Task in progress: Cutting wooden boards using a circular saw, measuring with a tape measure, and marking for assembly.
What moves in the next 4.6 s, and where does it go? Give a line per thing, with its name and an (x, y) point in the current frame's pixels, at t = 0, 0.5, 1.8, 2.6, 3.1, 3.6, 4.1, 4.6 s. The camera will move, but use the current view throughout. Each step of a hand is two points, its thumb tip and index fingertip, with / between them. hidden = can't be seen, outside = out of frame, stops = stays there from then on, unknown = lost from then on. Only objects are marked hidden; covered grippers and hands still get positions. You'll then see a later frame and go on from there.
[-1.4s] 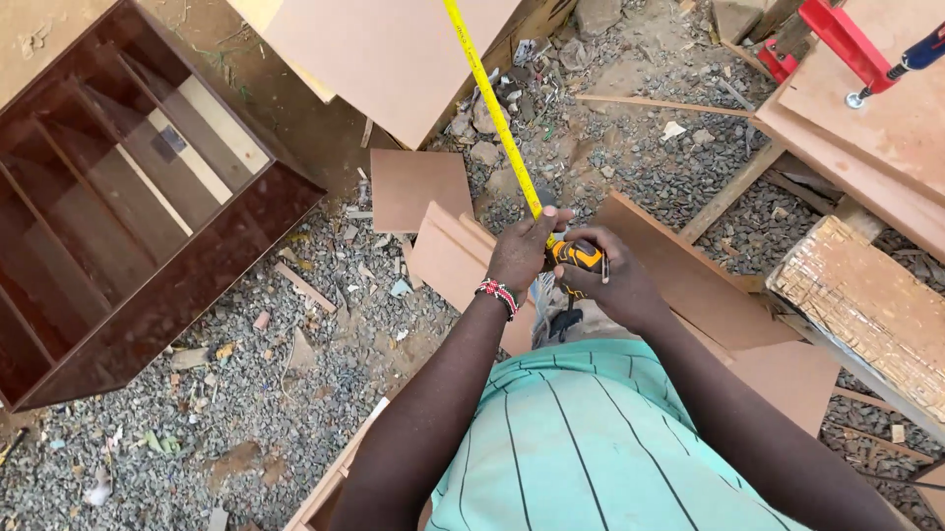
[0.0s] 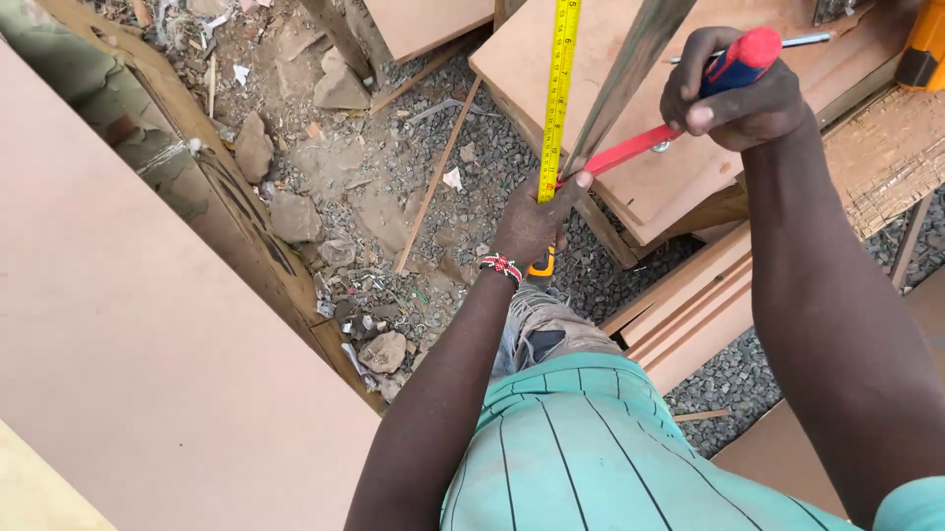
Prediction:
yellow and black tape measure: (542, 261) (549, 264) (534, 279) (396, 106) outside outside (430, 3) (421, 49)
red bar clamp with blue handle: (628, 148) (626, 155) (597, 171) (458, 11) outside outside outside outside
thin silver pen: (790, 41) (773, 50) (690, 154) outside outside outside (667, 222) (665, 206)
left hand: (585, 175)/(587, 168) (614, 184)/(584, 219) (569, 204)/(557, 218) outside/(428, 7) outside outside (528, 3)/(513, 51) (518, 48)/(493, 71)
right hand: (691, 115)/(690, 92) (669, 117)/(676, 96) (620, 105)/(639, 121) outside outside outside (675, 194)/(676, 213) (670, 180)/(674, 203)

